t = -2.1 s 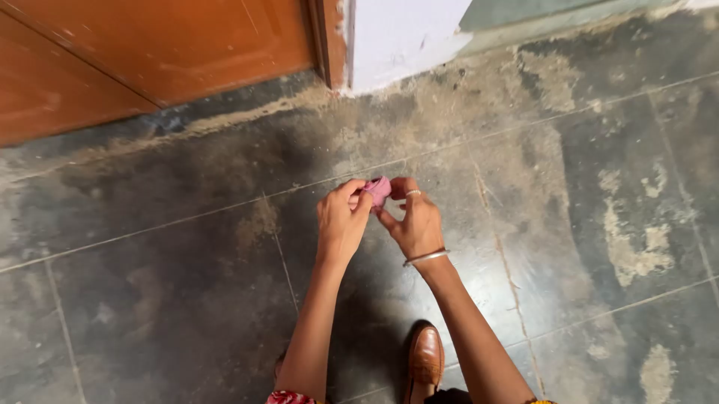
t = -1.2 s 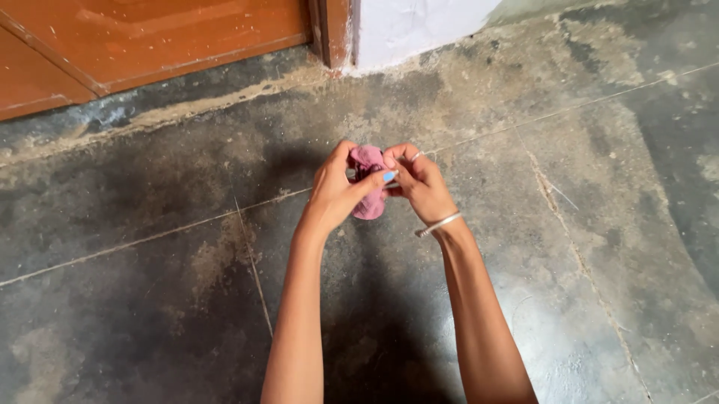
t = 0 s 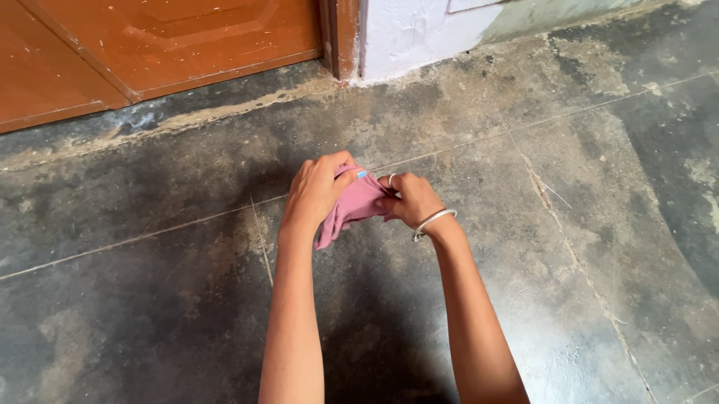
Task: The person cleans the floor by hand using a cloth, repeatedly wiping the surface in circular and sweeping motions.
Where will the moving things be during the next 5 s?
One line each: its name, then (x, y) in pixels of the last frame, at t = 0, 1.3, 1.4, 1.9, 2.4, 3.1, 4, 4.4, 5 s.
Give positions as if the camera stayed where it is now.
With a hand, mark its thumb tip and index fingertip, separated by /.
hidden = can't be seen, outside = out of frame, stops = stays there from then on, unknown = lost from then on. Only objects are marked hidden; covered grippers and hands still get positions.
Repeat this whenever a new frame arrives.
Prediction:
pink cloth: (354, 202) (455, 154) (481, 155) (416, 160) (493, 188) (485, 148) (448, 108) (379, 115) (437, 117)
left hand: (359, 171)/(351, 170) (382, 160)/(387, 149) (383, 159)/(388, 148) (387, 158)/(392, 139) (387, 160)/(388, 141) (344, 123)/(334, 104) (331, 126)/(328, 104) stops
right hand: (376, 204)/(374, 192) (433, 149)/(457, 134) (458, 148)/(486, 136) (388, 157)/(408, 133) (459, 181)/(489, 170) (457, 139)/(490, 130) (421, 102)/(448, 92) (353, 123)/(367, 98) (406, 109)/(434, 101)

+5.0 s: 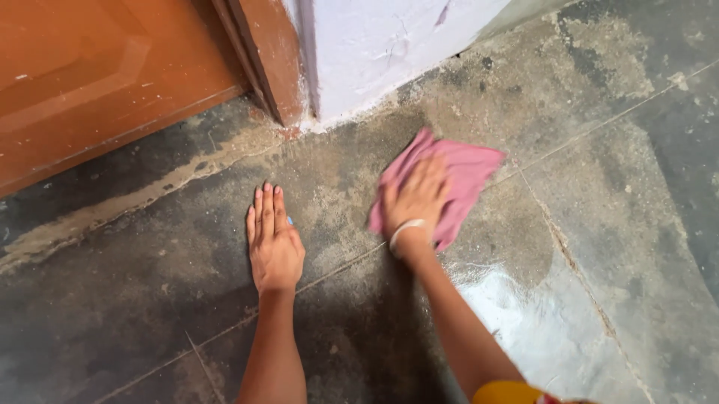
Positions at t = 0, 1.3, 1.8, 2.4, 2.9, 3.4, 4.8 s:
pink cloth: (435, 184) (421, 131) (374, 224) (495, 210) (413, 309) (555, 263) (425, 367)
left hand: (284, 223)/(275, 188) (285, 222)/(275, 190) (286, 230)/(273, 196) (286, 224)/(275, 192) (347, 319)/(336, 273) (350, 384)/(316, 294) (308, 361)/(298, 309)
right hand: (388, 176)/(425, 154) (388, 130)/(413, 93) (318, 232)/(352, 188) (467, 203)/(501, 182) (368, 340)/(368, 294) (535, 264)/(565, 234) (369, 376)/(404, 334)

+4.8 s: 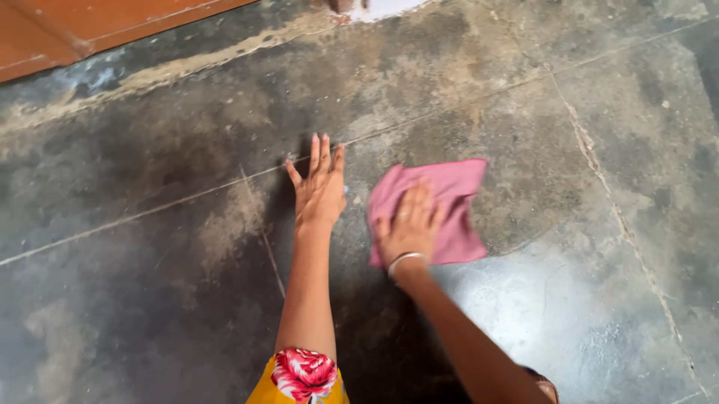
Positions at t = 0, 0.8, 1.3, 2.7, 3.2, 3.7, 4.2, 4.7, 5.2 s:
pink cloth: (428, 213) (392, 172) (284, 242) (284, 44) (180, 68) (209, 108) (233, 143) (355, 184) (288, 204)
left hand: (338, 191)/(338, 145) (270, 199)/(258, 197) (229, 189)/(221, 175) (167, 138)/(143, 115) (168, 137)/(143, 114) (178, 143)/(152, 119) (209, 177)/(159, 141) (264, 275)/(221, 199) (255, 271)/(215, 189)
right hand: (382, 213)/(416, 185) (369, 169)/(397, 138) (240, 276)/(245, 235) (260, 31)/(292, 4) (146, 85)/(149, 44) (185, 128)/(196, 88) (206, 164)/(219, 121) (335, 209)/(356, 165) (257, 220)/(239, 188)

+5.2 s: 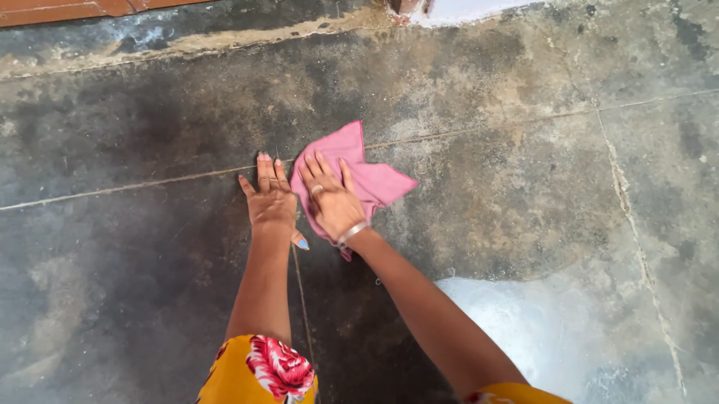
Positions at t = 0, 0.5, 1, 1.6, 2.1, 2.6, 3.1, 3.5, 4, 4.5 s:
pink cloth: (346, 187) (456, 162) (410, 214) (363, 223) (370, 226) (390, 236) (363, 233) (360, 156) (411, 217) (369, 91)
left hand: (302, 250)/(275, 162) (312, 250)/(283, 161) (317, 251)/(284, 162) (354, 239)/(342, 198) (377, 235)/(362, 219) (344, 196)/(334, 184) (304, 165)/(287, 156) (313, 166)/(308, 147) (304, 168)/(309, 134) (360, 108)/(359, 65)
right hand: (312, 200)/(302, 163) (433, 147)/(464, 121) (345, 211)/(382, 176) (395, 203)/(366, 203) (438, 192)/(439, 187) (446, 196)/(452, 178) (307, 271)/(310, 228) (331, 165)/(345, 125) (359, 219)/(385, 182) (359, 122)/(349, 87)

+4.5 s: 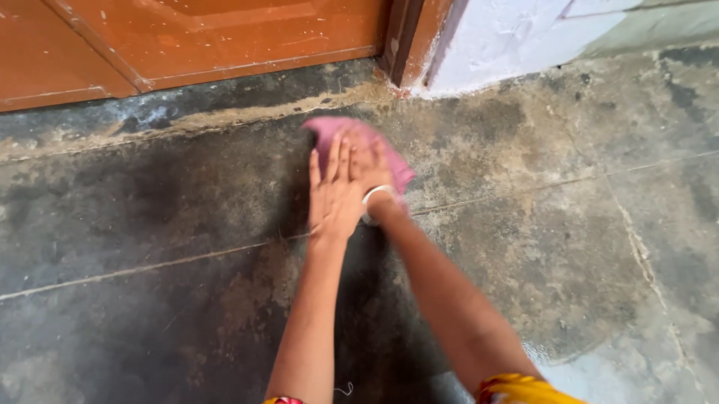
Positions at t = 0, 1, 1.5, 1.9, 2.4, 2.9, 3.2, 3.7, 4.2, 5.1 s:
pink cloth: (362, 160) (476, 144) (606, 182) (656, 295) (529, 306) (382, 323) (468, 303) (486, 226) (322, 358) (337, 249)
left hand: (353, 184)/(350, 144) (434, 173)/(449, 142) (420, 174)/(441, 154) (406, 201)/(427, 178) (365, 232)/(387, 204) (316, 254)/(323, 222) (311, 293)/(282, 215) (304, 253)/(286, 210) (256, 264)/(240, 226) (259, 254)/(245, 221)
right hand: (352, 191)/(342, 158) (440, 148)/(448, 111) (585, 168)/(620, 158) (638, 268)/(686, 276) (474, 256)/(517, 240) (322, 333)/(340, 281) (432, 290)/(465, 257) (436, 208)/(469, 182) (272, 375)/(275, 316) (321, 235)/(341, 192)

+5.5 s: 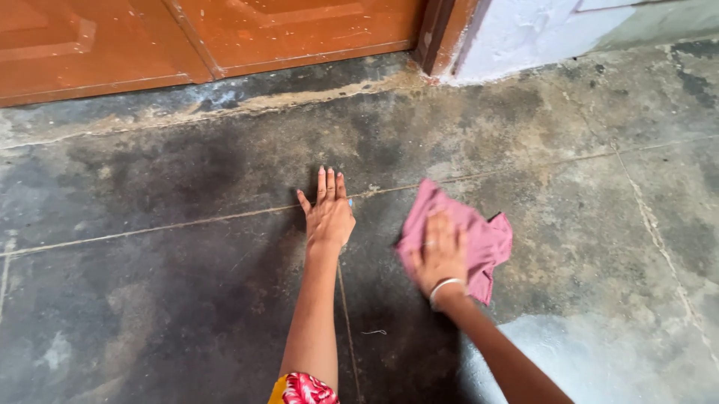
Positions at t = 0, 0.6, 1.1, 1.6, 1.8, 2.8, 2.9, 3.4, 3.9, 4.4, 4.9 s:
pink cloth: (454, 241) (411, 202) (411, 202) (411, 202) (411, 202) (370, 74) (389, 69) (430, 122) (414, 241) (411, 163) (492, 218)
left hand: (347, 201)/(337, 176) (351, 191)/(341, 164) (350, 190)/(341, 164) (352, 188)/(342, 163) (350, 185)/(341, 158) (307, 134)/(298, 111) (307, 132)/(298, 110) (320, 140)/(301, 116) (358, 216)/(347, 187) (365, 213)/(355, 182) (403, 203)/(399, 171)
right hand: (411, 247)/(433, 213) (429, 150)/(422, 160) (422, 141)/(417, 150) (421, 135)/(416, 144) (415, 176)/(418, 176) (355, 80)/(371, 57) (375, 70)/(394, 49) (415, 130)/(439, 103) (369, 266)/(384, 227) (384, 177)/(397, 141) (447, 233)/(477, 201)

